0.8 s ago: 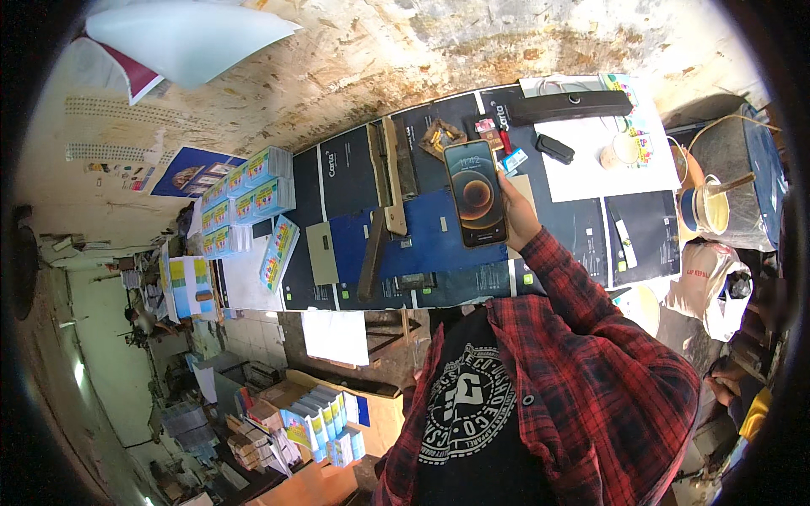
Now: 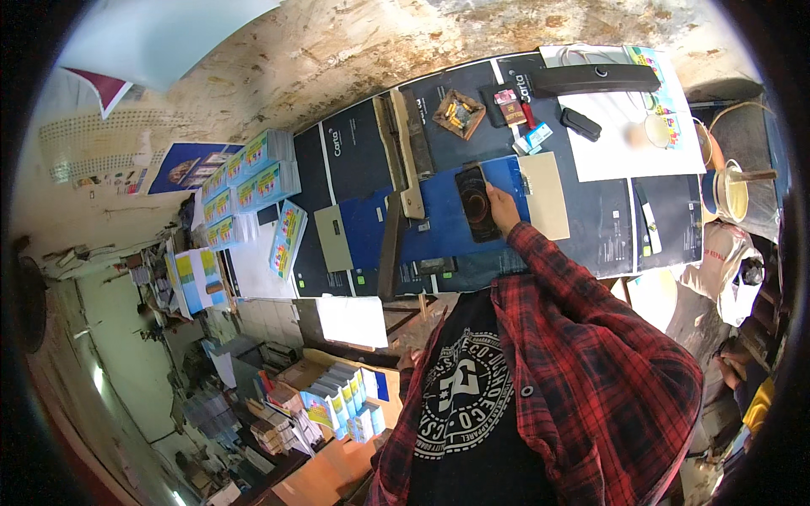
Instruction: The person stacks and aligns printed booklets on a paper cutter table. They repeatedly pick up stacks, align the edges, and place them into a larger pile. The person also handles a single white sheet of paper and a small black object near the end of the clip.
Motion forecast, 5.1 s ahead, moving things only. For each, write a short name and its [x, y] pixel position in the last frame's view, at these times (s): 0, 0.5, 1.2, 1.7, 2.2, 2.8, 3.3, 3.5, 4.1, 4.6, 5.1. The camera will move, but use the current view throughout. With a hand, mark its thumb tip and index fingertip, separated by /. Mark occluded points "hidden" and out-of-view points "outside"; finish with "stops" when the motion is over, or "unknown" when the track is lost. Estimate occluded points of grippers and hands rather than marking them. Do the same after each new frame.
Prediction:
black wallet: [500, 105] [500, 105] [500, 105] [500, 105] [500, 105] [507, 106] [505, 275] [496, 307] [445, 393] [529, 351] hidden
red cigarette pack: [509, 108] [509, 108] [509, 108] [516, 103] [503, 180] stops
red lighter: [528, 114] [528, 114] [522, 105] [515, 102] [506, 176] stops
left hand: [412, 347]/[416, 346] [417, 346]/[420, 345] [417, 342]/[418, 341] [413, 341]/[414, 339] [418, 343]/[418, 341] [414, 331]/[400, 313] [549, 318]/[534, 279] [502, 370]/[492, 337] [445, 401]/[443, 381] [449, 360]/[449, 349] [439, 357]/[437, 351]
right hand: [489, 185]/[481, 187] [487, 180]/[498, 175] [518, 107]/[530, 101] [508, 109]/[519, 98] [492, 142]/[510, 125] [503, 116]/[517, 89] [531, 262]/[509, 250] [516, 294]/[492, 284] [449, 388]/[441, 382] [518, 354]/[533, 341] [546, 422]/[538, 422]

